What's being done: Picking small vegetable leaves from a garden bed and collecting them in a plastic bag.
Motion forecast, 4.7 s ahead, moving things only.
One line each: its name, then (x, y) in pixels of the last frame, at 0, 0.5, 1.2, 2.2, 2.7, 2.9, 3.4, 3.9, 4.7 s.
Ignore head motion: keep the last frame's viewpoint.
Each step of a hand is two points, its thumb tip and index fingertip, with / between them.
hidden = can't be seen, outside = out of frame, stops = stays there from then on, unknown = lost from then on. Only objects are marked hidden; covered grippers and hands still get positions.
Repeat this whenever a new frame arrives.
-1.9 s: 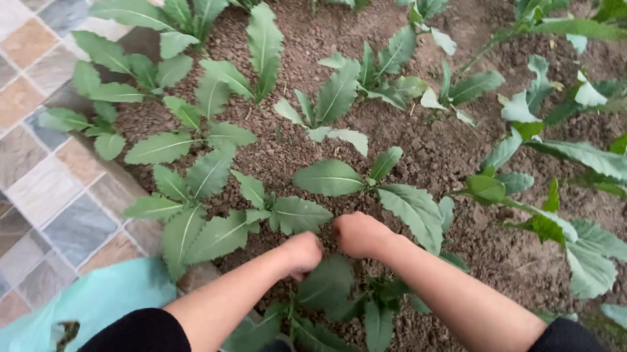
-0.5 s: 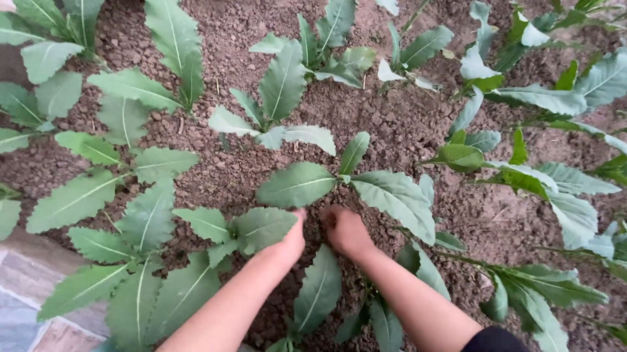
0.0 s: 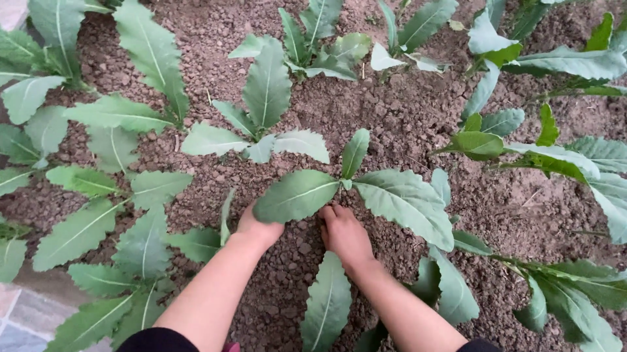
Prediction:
bunch of small picked leaves and stems: hidden hidden hidden hidden (353, 246) (350, 247) (344, 270) (369, 296) (355, 263)
left hand: (273, 201)/(278, 203) (313, 226)/(309, 217) (329, 226)/(315, 222) (348, 243)/(354, 239) (350, 341)/(347, 351) outside (330, 319)/(322, 335) (323, 251)/(312, 252) (321, 256)/(348, 259)
right hand: (324, 228)/(324, 217) (357, 221)/(348, 214) (354, 223)/(343, 234) (361, 218)/(340, 223) (351, 238)/(348, 220) (349, 241)/(341, 216) (343, 241)/(336, 255) (375, 269)/(366, 292) (360, 237)/(344, 244)

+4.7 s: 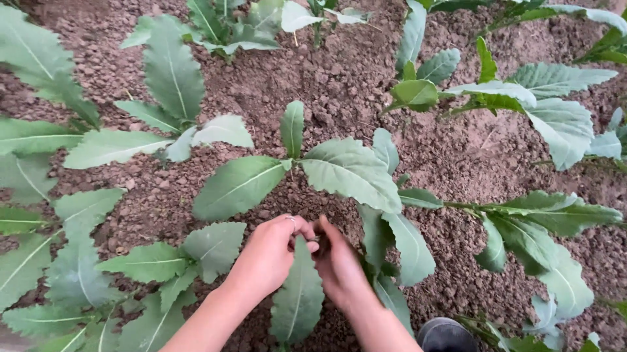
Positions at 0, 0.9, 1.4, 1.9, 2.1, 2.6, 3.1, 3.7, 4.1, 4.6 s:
bunch of small picked leaves and stems: (321, 244) hidden hidden hidden hidden hidden (316, 225) hidden hidden hidden
left hand: (282, 247)/(311, 243) (290, 324)/(278, 324) (283, 284)/(286, 288) (275, 283)/(281, 288) (275, 276)/(281, 282) (295, 246)/(301, 240) (294, 228)/(294, 233) (251, 199)/(257, 197) (203, 216)/(215, 212) (158, 163)/(154, 153)
right hand: (322, 217)/(307, 228) (347, 236)/(348, 245) (344, 232)/(342, 240) (350, 227)/(342, 234) (348, 227)/(342, 231) (307, 225)/(312, 228) (314, 196)/(302, 203) (260, 147)/(261, 167) (240, 131)/(247, 127) (237, 125)/(239, 125)

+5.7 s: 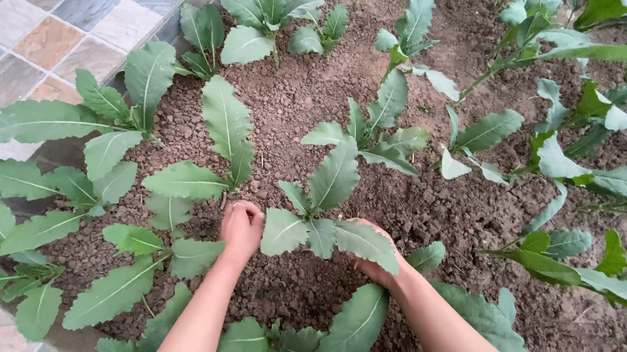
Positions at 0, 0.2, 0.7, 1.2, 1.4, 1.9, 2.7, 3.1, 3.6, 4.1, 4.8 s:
bunch of small picked leaves and stems: hidden (344, 263) hidden hidden hidden (319, 276) hidden hidden (307, 284) hidden hidden
left hand: (257, 220)/(263, 221) (312, 253)/(311, 248) (259, 274)/(258, 258) (246, 277)/(250, 276) (252, 273)/(253, 268) (276, 275)/(276, 262) (253, 305)/(250, 285) (253, 298)/(254, 291) (306, 291)/(308, 279) (258, 284)/(264, 279) (261, 296)/(269, 286)
right hand: (344, 245)/(335, 246) (337, 249)/(326, 254) (331, 246)/(330, 263) (331, 247)/(328, 261) (325, 250)/(321, 264) (309, 241)/(306, 264) outside/(273, 345) (249, 338)/(274, 338) (314, 246)/(295, 256) (257, 312)/(273, 331) (257, 345)/outside

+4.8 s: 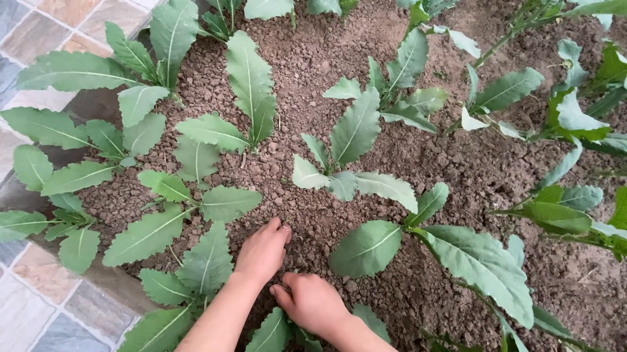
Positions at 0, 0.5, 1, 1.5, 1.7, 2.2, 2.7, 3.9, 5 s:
bunch of small picked leaves and stems: hidden hidden (348, 242) (591, 231) outside (563, 350) (520, 340) (534, 344) (513, 342)
left hand: (277, 250)/(284, 241) (286, 247)/(286, 241) (356, 254)/(354, 240) (357, 291)/(360, 292) (355, 266)/(360, 268) (347, 277)/(347, 276) (469, 312)/(464, 308) (363, 347)/(362, 335) (489, 321)/(485, 313)
right hand: (275, 290)/(294, 297) (281, 267)/(298, 285) (343, 218)/(334, 220) (547, 189)/(578, 230) (615, 277)/outside (532, 297)/(544, 331) (499, 292)/(490, 314) (502, 291)/(518, 326) (499, 293)/(483, 320)

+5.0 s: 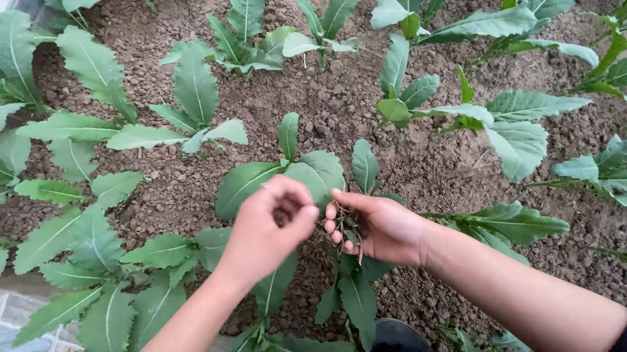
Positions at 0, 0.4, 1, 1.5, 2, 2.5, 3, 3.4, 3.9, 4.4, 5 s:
bunch of small picked leaves and stems: (350, 226) (371, 219) (395, 210) (392, 211) (378, 220) (385, 215) (389, 217) (390, 216) (384, 213) (280, 273) (355, 219)
left hand: (311, 213)/(311, 208) (284, 221)/(290, 222) (278, 206)/(276, 199) (286, 210)/(285, 209) (358, 208)/(352, 211) (324, 215)/(326, 220) (292, 230)/(293, 218) (292, 222)/(291, 220) (258, 228)/(256, 229) (256, 272)/(258, 277) (268, 255)/(269, 256)
right hand: (332, 190)/(326, 217) (345, 177)/(352, 203) (370, 171)/(378, 196) (365, 171)/(373, 196) (353, 196)/(360, 210) (354, 180)/(366, 203) (359, 178)/(370, 204) (362, 178)/(372, 204) (353, 179)/(367, 203) (241, 247)/(250, 269) (326, 173)/(344, 205)

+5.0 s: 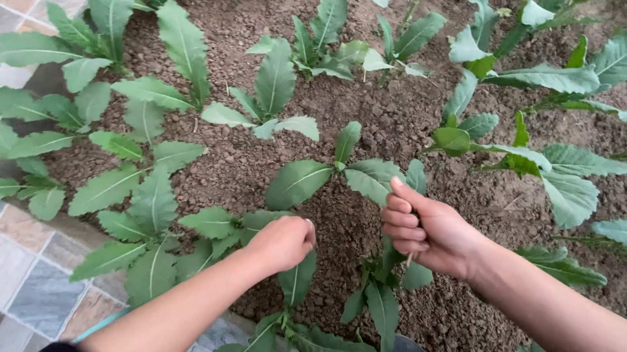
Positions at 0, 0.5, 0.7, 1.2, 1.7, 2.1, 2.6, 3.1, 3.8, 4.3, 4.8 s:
teal plastic bag: (104, 323) (104, 323) (104, 323) (104, 323) (104, 323) (104, 323) outside outside outside (64, 207) (284, 168)
bunch of small picked leaves and stems: (413, 225) (454, 241) (452, 241) (409, 236) (264, 266) (162, 297) outside outside hidden hidden hidden
left hand: (309, 243)/(309, 245) (321, 228)/(317, 221) (321, 219)/(324, 209) (325, 232)/(325, 229) (218, 274)/(229, 269) (87, 319)/(109, 295) outside outside outside outside (78, 81)/(131, 82)
right hand: (393, 178)/(406, 210) (430, 201)/(445, 233) (428, 202)/(442, 232) (386, 208)/(392, 237) (236, 253)/(251, 280) (121, 301)/(130, 322) outside outside (82, 285)/(105, 273) (252, 158)/(240, 161) (368, 102)/(341, 102)

